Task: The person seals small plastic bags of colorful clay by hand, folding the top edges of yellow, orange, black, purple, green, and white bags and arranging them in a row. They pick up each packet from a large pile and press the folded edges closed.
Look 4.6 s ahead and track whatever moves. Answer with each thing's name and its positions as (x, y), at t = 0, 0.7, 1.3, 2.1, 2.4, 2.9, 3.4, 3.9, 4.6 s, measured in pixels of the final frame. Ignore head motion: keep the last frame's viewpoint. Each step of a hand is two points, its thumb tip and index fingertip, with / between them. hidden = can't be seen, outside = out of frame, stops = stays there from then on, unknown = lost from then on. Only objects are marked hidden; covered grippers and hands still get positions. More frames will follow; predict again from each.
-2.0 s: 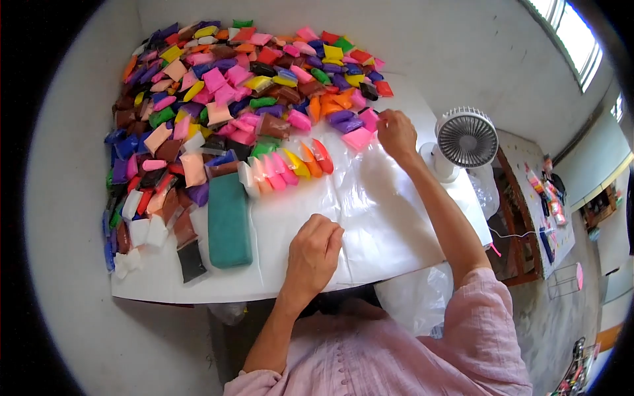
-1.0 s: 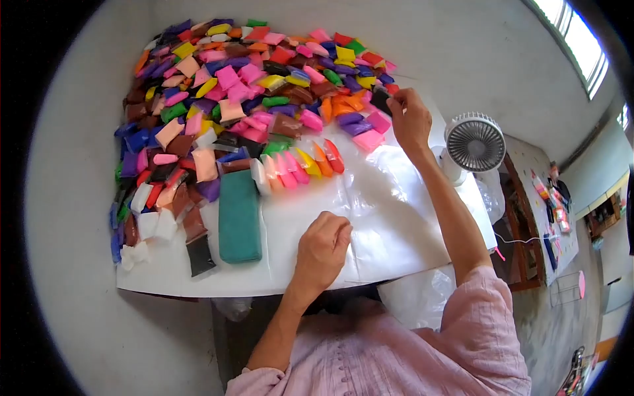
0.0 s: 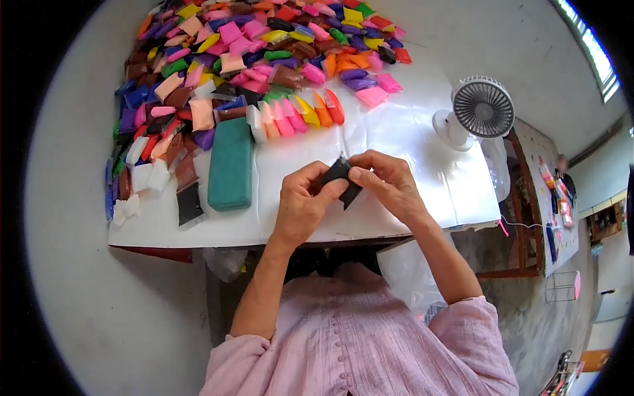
black clay packet: (342, 180) (349, 178) (346, 167) (354, 161) (349, 166) (349, 166) (344, 164) (361, 164) (356, 173)
left hand: (343, 179)/(339, 184) (345, 180)/(342, 183) (340, 170)/(344, 179) (346, 175)/(344, 162) (345, 178)/(343, 169) (344, 176)/(343, 170) (341, 174)/(338, 170) (345, 182)/(341, 176) (345, 181)/(340, 181)
right hand: (350, 174)/(350, 173) (351, 175)/(353, 174) (370, 182)/(361, 173) (360, 161)/(355, 148) (351, 164)/(352, 154) (340, 165)/(344, 162) (352, 160)/(353, 168) (369, 143)/(368, 169) (367, 189)/(380, 191)

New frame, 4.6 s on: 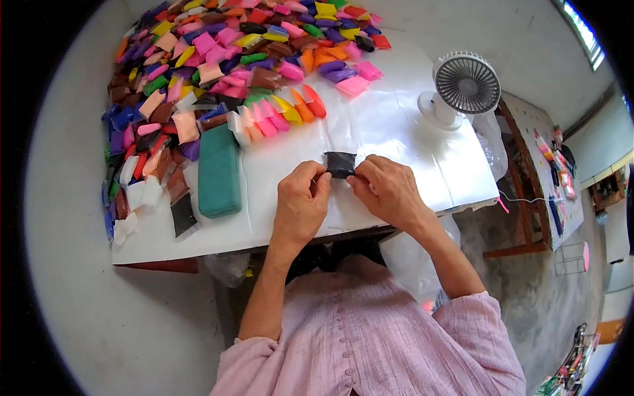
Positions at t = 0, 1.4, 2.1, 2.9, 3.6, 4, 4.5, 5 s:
black clay packet: (340, 164) (337, 89) (330, 101) stops
right hand: (353, 179)/(366, 180) (338, 97)/(345, 83) (335, 112)/(336, 100) (349, 104)/(349, 94) (357, 110)/(357, 97) (381, 154)/(383, 145) (384, 156)/(387, 150) (387, 159)/(391, 155)

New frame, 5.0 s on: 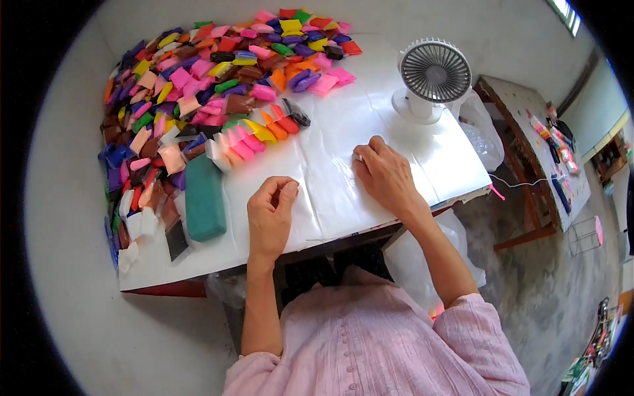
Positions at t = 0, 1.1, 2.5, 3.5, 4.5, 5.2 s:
brown clay packet: (250, 73) (250, 73) (250, 73) (243, 74) (296, 172) (313, 177)
left hand: (292, 184)/(296, 188) (290, 186)/(295, 187) (292, 187)/(295, 190) (293, 189)/(292, 189) (288, 186)/(293, 186) (302, 195)/(298, 179)
right hand: (360, 163)/(363, 159) (360, 163)/(362, 158) (359, 165)/(362, 158) (251, 76)/(256, 68) (297, 173)/(297, 171) (309, 181)/(314, 171)

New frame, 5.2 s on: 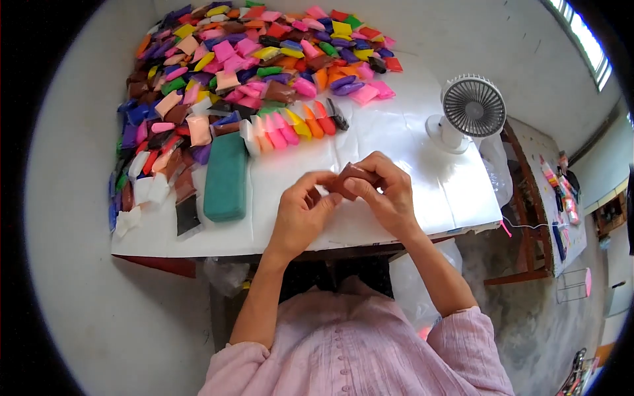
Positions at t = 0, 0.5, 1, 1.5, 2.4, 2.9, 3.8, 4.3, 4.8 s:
brown clay packet: (353, 181) (334, 176) (327, 190) (329, 191) (342, 181) (350, 188) (370, 106) (349, 116) (352, 115)
left hand: (336, 196)/(335, 180) (324, 186)/(328, 176) (322, 190)/(322, 182) (329, 190)/(329, 181) (333, 194)/(329, 195) (338, 202)/(332, 202) (336, 169)/(339, 157) (336, 181)/(337, 176) (337, 188)/(338, 183)
right hand: (348, 184)/(354, 175) (339, 190)/(348, 176) (335, 184)/(334, 185) (338, 171)/(334, 180) (361, 178)/(377, 190) (361, 200)/(378, 205) (372, 117)/(372, 116) (357, 120)/(343, 111) (365, 120)/(353, 105)

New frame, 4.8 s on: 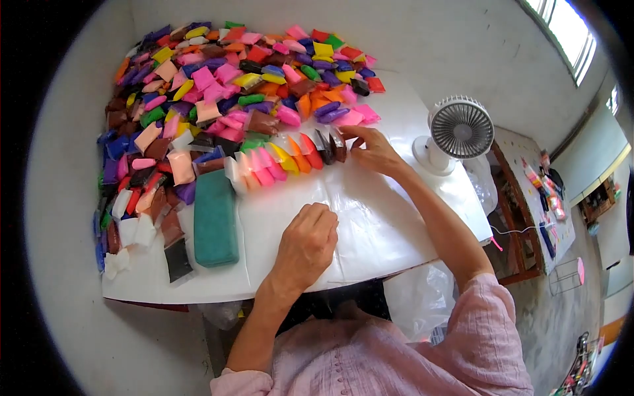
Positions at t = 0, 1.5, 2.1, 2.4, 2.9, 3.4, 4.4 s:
light purple clay packet: (333, 116) (371, 201) (367, 218) (360, 222) (368, 225) (376, 211) (371, 220)
left hand: (331, 228)/(332, 224) (354, 216)/(348, 197) (363, 223)/(362, 220) (358, 220)/(356, 222) (359, 223)/(357, 227) (359, 223)/(361, 223) (368, 233)/(361, 237)
right hand: (353, 150)/(340, 134) (392, 201)/(386, 199) (371, 229)/(374, 225) (375, 227)/(381, 232) (381, 210)/(386, 225) (389, 201)/(396, 217) (385, 236)/(398, 238)

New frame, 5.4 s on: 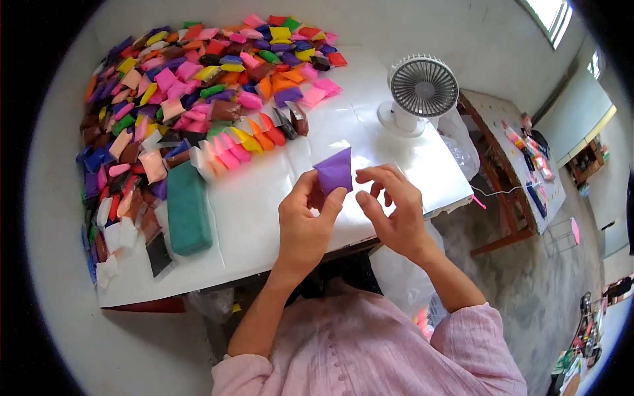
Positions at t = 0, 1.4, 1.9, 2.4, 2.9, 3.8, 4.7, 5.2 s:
light purple clay packet: (335, 171) (309, 115) stops
darker purple clay packet: (287, 96) (287, 96) (287, 96) (287, 96) (282, 97) (319, 178) (324, 195) (325, 192)
left hand: (344, 192)/(335, 177) (325, 192)/(323, 188) (325, 194)/(323, 190) (325, 193)/(322, 190) (324, 194)/(322, 191) (319, 185)/(319, 183) (320, 192)/(316, 192) (320, 187)/(317, 186)
right hand: (355, 198)/(362, 176) (316, 118)/(308, 106) (322, 114)/(311, 101) (320, 89)/(315, 85) (284, 95)/(294, 86) (330, 174)/(329, 169) (333, 196)/(337, 190) (338, 185)/(345, 191)

